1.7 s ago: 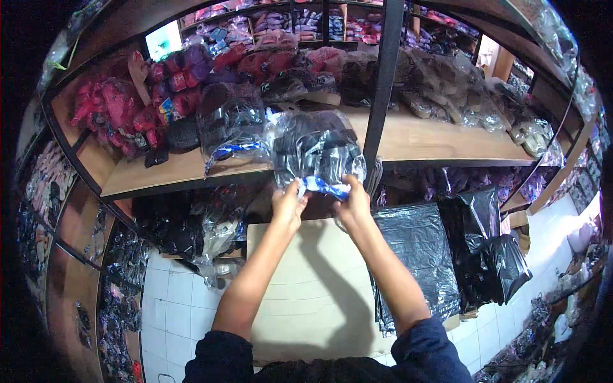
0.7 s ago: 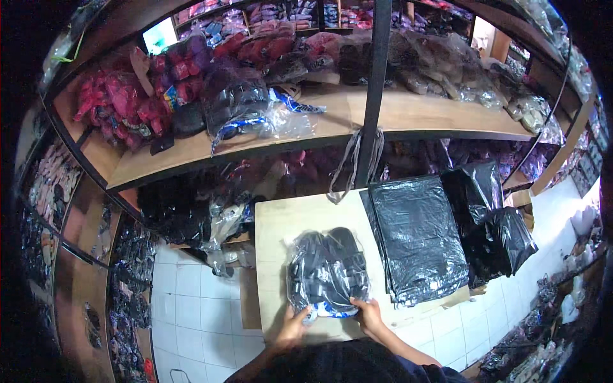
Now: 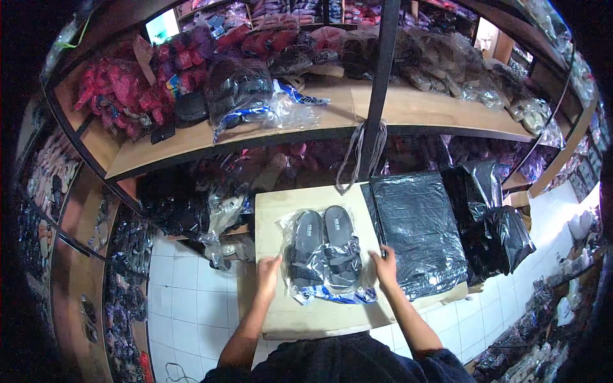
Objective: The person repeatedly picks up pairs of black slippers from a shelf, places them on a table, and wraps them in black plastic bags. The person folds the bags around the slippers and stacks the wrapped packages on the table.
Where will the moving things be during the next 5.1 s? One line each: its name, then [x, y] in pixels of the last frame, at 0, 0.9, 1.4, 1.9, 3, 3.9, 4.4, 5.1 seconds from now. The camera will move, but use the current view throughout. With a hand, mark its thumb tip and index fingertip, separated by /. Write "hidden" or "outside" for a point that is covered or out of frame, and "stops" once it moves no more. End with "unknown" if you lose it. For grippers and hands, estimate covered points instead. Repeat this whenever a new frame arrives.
pair of black slippers in clear wrapper: [325, 254] [321, 246] [323, 260] [326, 266] stops
left hand: [278, 257]/[275, 270] [281, 224]/[284, 225] [279, 255]/[285, 247] [282, 272]/[286, 260] [297, 254]/[301, 259] [289, 307]/[284, 289] [287, 302]/[285, 297] [291, 308]/[286, 298]
right hand: [369, 254]/[382, 247] [356, 213]/[356, 211] [368, 243]/[370, 237] [366, 259]/[364, 249] [350, 246]/[352, 251] [349, 310]/[362, 278] [346, 305]/[362, 279] [358, 299]/[370, 287]

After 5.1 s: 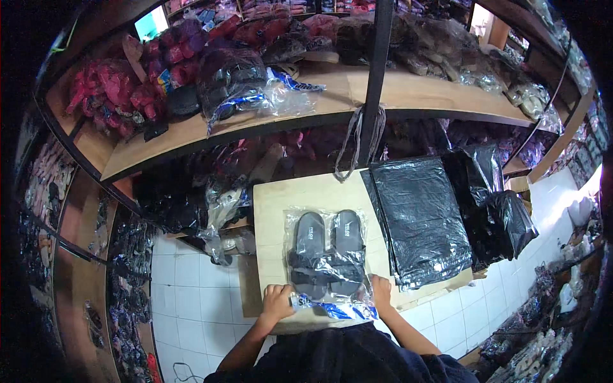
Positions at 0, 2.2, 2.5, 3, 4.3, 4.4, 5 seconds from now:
pair of black slippers in clear wrapper: [328, 259] [332, 214] [337, 214] [330, 211] [333, 215] [330, 219] [331, 225]
left hand: [296, 300]/[290, 290] [298, 214]/[296, 208] [313, 222]/[300, 208] [315, 215]/[308, 199] [301, 217]/[292, 201] [287, 217]/[286, 203] [293, 207]/[294, 203]
right hand: [363, 288]/[375, 276] [373, 196]/[370, 193] [364, 209]/[373, 195] [352, 211]/[355, 197] [375, 209]/[375, 195] [386, 208]/[374, 196] [375, 200]/[373, 201]

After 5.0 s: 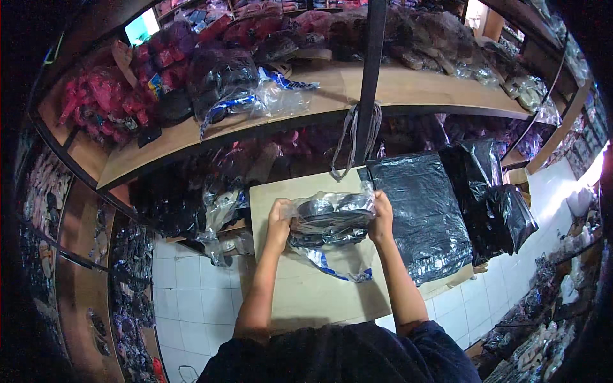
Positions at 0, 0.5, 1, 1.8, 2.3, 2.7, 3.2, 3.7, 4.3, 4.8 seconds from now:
pair of black slippers in clear wrapper: [329, 226] [333, 224] [334, 248] [392, 289] [434, 297] [440, 296] [442, 289] [437, 283] [430, 283] [426, 281]
black plastic bag: [421, 216] [421, 216] [421, 216] [421, 216] [421, 216] [421, 216] [421, 216] [420, 205] [418, 205] [414, 205]
left hand: [291, 209]/[291, 205] [304, 227]/[299, 208] [312, 230]/[312, 213] [372, 264]/[379, 264] [420, 275]/[411, 265] [429, 277]/[425, 260] [426, 265]/[430, 265] [418, 255]/[409, 252] [407, 260]/[406, 267] [397, 265]/[385, 253]
right hand: [373, 199]/[371, 200] [370, 211]/[365, 200] [352, 215]/[347, 212] [410, 248]/[399, 257] [446, 259]/[436, 267] [451, 263]/[441, 256] [457, 254]/[448, 246] [453, 249]/[449, 236] [442, 247]/[451, 229] [447, 245]/[445, 236]

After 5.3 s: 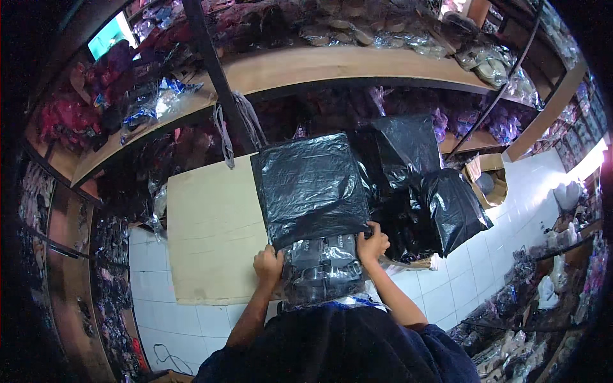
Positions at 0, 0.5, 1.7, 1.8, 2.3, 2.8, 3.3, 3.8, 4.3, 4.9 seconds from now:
pair of black slippers in clear wrapper: [323, 266] [323, 263] [325, 201] [320, 175] [313, 150] [293, 145] [291, 140] [303, 152] [322, 150] hidden
black plastic bag: [313, 191] [313, 193] [328, 230] [327, 214] [316, 164] [314, 160] [305, 162] [314, 169] [315, 176] [313, 167]
black plastic bag: hidden hidden hidden hidden [337, 182] [334, 188] [341, 199] [343, 216] stops
left hand: [279, 252]/[271, 251] [277, 252]/[271, 251] [266, 212]/[267, 227] [264, 194]/[266, 206] [245, 164]/[252, 176] [271, 188]/[257, 175] [261, 234]/[269, 225] [253, 185]/[251, 176] [250, 176]/[250, 176] [228, 162]/[228, 165]
right hand: [365, 234]/[369, 227] [368, 234]/[372, 230] [371, 181]/[370, 188] [370, 166]/[368, 173] [384, 124]/[379, 133] [376, 117]/[365, 120] [377, 114]/[361, 114] [383, 126]/[379, 128] [385, 152]/[385, 139] [396, 111]/[396, 110]

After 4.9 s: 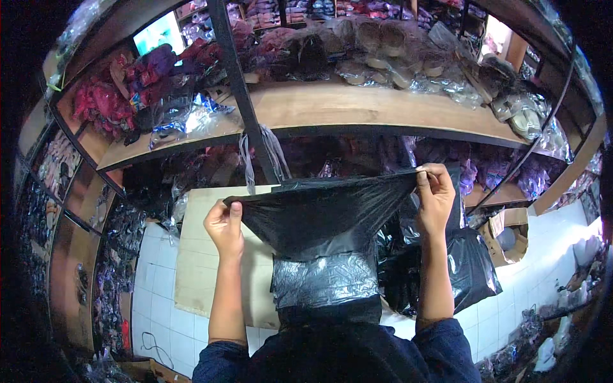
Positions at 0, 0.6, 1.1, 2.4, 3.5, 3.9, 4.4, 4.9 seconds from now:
black plastic bag: [324, 216] [311, 228] [319, 234] [318, 260] [319, 244] [326, 261] stops
left hand: [239, 201]/[240, 202] [247, 219]/[246, 211] [244, 224]/[230, 210] [255, 269]/[259, 264] [267, 232]/[272, 243] [284, 233]/[284, 244] [283, 237]/[284, 246] [291, 238]/[273, 230]
right hand: [415, 173]/[416, 172] [392, 197]/[394, 187] [396, 199]/[404, 205] [375, 237]/[375, 236] [370, 221]/[368, 229] [364, 231]/[365, 236] [362, 232]/[364, 239] [347, 238]/[363, 226]

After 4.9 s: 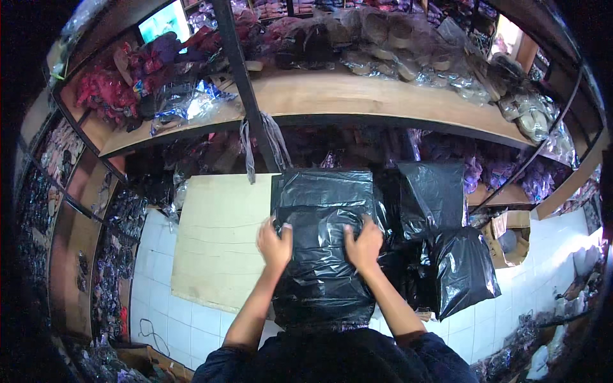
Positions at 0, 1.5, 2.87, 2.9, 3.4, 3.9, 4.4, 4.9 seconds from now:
black plastic bag: [321, 256] [324, 255] [324, 256] [325, 257] [322, 264] [328, 296] [412, 304] [474, 272]
left hand: [289, 227]/[272, 218] [284, 214]/[278, 214] [291, 241]/[281, 231] [293, 242]/[282, 230] [295, 248]/[281, 229] [304, 280]/[287, 254] [391, 294]/[373, 262] [463, 264]/[447, 239]
right hand: [346, 229]/[363, 218] [359, 212]/[366, 220] [360, 231]/[366, 221] [359, 233]/[364, 222] [360, 248]/[366, 233] [372, 285]/[381, 269] [451, 291]/[460, 274] [500, 252]/[503, 238]

